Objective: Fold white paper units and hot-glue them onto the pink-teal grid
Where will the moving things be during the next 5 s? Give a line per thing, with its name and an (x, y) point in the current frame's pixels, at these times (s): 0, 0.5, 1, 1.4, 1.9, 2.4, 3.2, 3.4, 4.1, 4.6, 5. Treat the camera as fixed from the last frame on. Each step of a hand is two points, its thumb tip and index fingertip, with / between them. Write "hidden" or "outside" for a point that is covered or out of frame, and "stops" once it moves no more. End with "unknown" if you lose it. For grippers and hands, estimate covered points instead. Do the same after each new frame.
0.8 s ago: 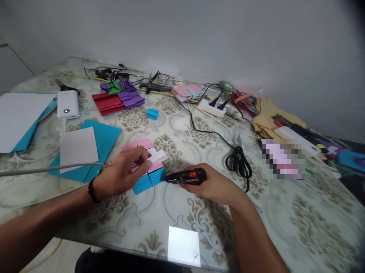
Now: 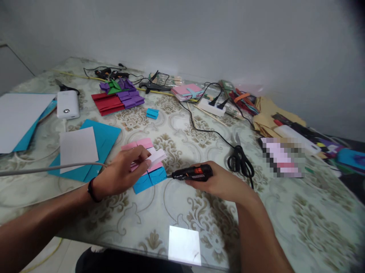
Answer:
black hot glue gun: (193, 173) (194, 174) (184, 176) (183, 176) (188, 174) (189, 173) (189, 176) (199, 168) (191, 157) stops
small folded white paper unit: (156, 157) (156, 157) (156, 158) (157, 157) (157, 158) (157, 158) (156, 159) (157, 158) (161, 173) (161, 176) (158, 177)
left hand: (149, 161)/(145, 168) (149, 161)/(145, 168) (149, 161)/(145, 168) (149, 161)/(145, 168) (149, 161)/(145, 167) (149, 160)/(145, 168) (149, 161)/(145, 167) (149, 161)/(146, 167) (152, 173)/(153, 176) (147, 163)/(154, 167) (144, 166)/(154, 172)
right hand: (186, 183)/(192, 185) (186, 184)/(194, 184) (175, 185)/(185, 185) (175, 185)/(184, 186) (178, 183)/(185, 183) (179, 181)/(184, 182) (182, 184)/(188, 184) (186, 176)/(186, 176) (166, 173)/(163, 167) (168, 171)/(164, 176) (164, 173)/(159, 178)

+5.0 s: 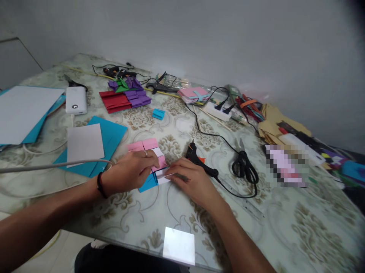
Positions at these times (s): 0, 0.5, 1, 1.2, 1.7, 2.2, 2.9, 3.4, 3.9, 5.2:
left hand: (150, 164)/(158, 172) (150, 170)/(158, 180) (156, 180)/(159, 181) (159, 178)/(158, 179) (158, 177)/(157, 179) (159, 178)/(158, 178) (158, 180)/(166, 174) (149, 149)/(149, 139) (157, 171)/(159, 169) (156, 162)/(155, 168)
right hand: (169, 173)/(164, 178) (166, 173)/(160, 178) (165, 172)/(159, 177) (166, 173)/(161, 175) (170, 171)/(165, 172) (165, 174)/(160, 175) (167, 174)/(162, 176) (167, 178)/(164, 169) (163, 178)/(163, 169) (170, 182)/(165, 185)

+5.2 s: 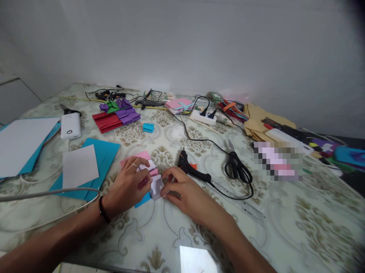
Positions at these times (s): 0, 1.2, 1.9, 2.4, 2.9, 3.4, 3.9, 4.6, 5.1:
left hand: (149, 176)/(149, 182) (152, 181)/(152, 188) (150, 181)/(154, 182) (152, 185)/(156, 186) (152, 188)/(149, 192) (151, 204)/(151, 200) (148, 216)/(152, 194) (138, 218)/(153, 196) (138, 216)/(151, 193)
right hand: (165, 194)/(160, 199) (165, 190)/(162, 194) (160, 192)/(160, 192) (160, 191)/(156, 187) (164, 199)/(155, 189) (156, 210)/(155, 184) (144, 225)/(146, 191) (153, 219)/(148, 191) (151, 215)/(148, 189)

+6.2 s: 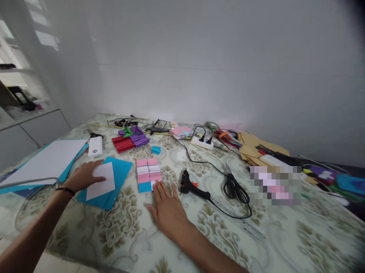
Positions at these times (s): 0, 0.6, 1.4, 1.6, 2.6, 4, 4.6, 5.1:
white paper sheet: (102, 180) (107, 176) (167, 177) (169, 176) (171, 187) (169, 207) (169, 216) (170, 218)
left hand: (106, 177)/(103, 162) (106, 163)/(102, 163) (141, 165)/(146, 156) (156, 205)/(161, 176) (161, 192)/(166, 184) (166, 194)/(163, 204) (164, 192)/(168, 189) (165, 196)/(170, 196)
right hand: (146, 203)/(153, 186) (160, 194)/(152, 178) (172, 192)/(170, 181) (176, 189)/(174, 183) (176, 186)/(179, 181) (168, 193)/(171, 208) (168, 193)/(173, 209) (173, 189)/(180, 207)

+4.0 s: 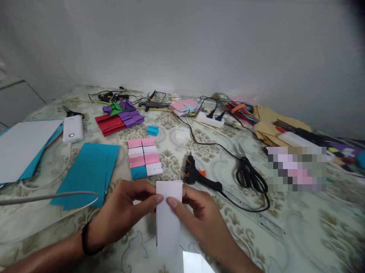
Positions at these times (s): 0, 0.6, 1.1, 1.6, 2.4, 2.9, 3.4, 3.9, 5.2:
white paper sheet: (169, 216) (170, 232) (170, 236) (168, 234) (168, 225) (167, 229) (165, 228) (166, 214) (167, 200)
left hand: (164, 196)/(161, 209) (161, 193)/(167, 188) (163, 198)/(170, 196) (161, 194)/(166, 181) (162, 200)/(162, 187) (163, 201)/(159, 182) (162, 200)/(160, 181) (162, 202)/(160, 180) (161, 201)/(162, 177)
right hand: (167, 195)/(172, 213) (168, 196)/(174, 213) (174, 190)/(184, 212) (169, 192)/(184, 210) (173, 187)/(186, 206) (176, 185)/(184, 203) (175, 187)/(185, 204) (176, 183)/(187, 200) (173, 188)/(182, 206)

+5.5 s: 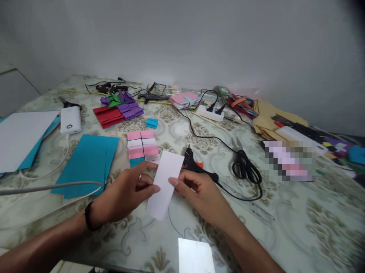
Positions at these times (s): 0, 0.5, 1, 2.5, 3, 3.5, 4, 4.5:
white paper sheet: (165, 185) (162, 187) (162, 181) (162, 175) (160, 169) (156, 164) (155, 180) (167, 179)
left hand: (160, 188)/(162, 172) (159, 182)/(153, 191) (159, 177)/(154, 186) (159, 183)/(159, 178) (159, 177)/(157, 172) (161, 176)/(156, 168) (161, 180)/(158, 191) (142, 155)/(138, 173)
right hand: (170, 178)/(177, 194) (169, 180)/(175, 195) (168, 179)/(171, 190) (161, 186)/(172, 205) (160, 188)/(173, 207) (164, 184)/(171, 202) (169, 181)/(174, 198) (180, 177)/(184, 191)

